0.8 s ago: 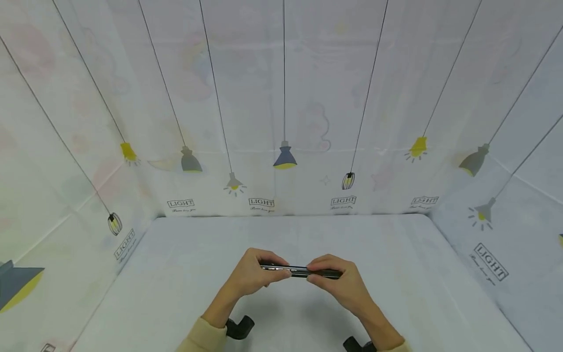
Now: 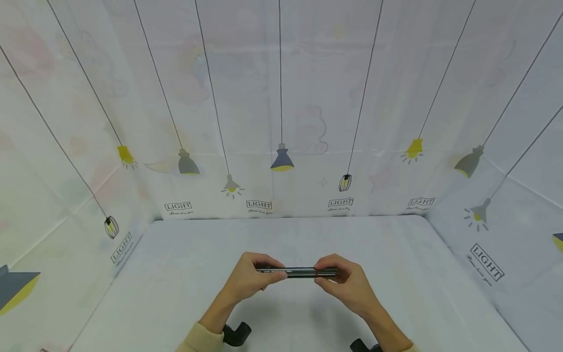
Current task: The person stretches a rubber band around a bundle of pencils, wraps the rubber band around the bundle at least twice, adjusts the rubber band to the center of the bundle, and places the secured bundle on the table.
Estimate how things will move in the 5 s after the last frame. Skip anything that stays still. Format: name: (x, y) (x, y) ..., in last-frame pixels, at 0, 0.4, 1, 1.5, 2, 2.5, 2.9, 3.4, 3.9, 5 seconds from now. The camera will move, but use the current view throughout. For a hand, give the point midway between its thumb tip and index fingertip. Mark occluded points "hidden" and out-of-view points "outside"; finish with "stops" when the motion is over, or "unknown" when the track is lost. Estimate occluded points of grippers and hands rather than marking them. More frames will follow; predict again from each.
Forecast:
red rubber band: (315, 272) (313, 273) (310, 274) (308, 275) (306, 276) (307, 278) (309, 278) (308, 280) (305, 281) (302, 276)
right hand: (321, 272) (314, 275) (319, 274) (314, 275) (313, 276) (314, 277) (316, 276) (311, 279) (312, 281) (319, 274)

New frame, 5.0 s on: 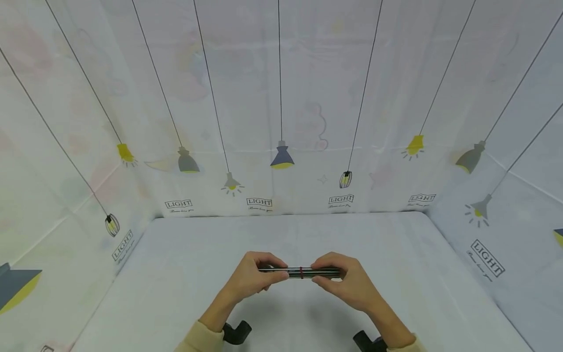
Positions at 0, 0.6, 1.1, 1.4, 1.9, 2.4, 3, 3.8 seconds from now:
bundle of dark pencils: (299, 273) (301, 267) (301, 262) (301, 257) (301, 251) (301, 251) (301, 257) (302, 261)
red rubber band: (302, 273) (304, 267) (305, 262) (306, 257) (304, 251) (304, 251) (304, 257) (304, 261)
left hand: (294, 270) (291, 266) (291, 263) (292, 257) (290, 250) (290, 250) (291, 254) (291, 259)
right hand: (319, 271) (323, 267) (324, 262) (324, 258) (325, 252) (326, 251) (325, 255) (326, 259)

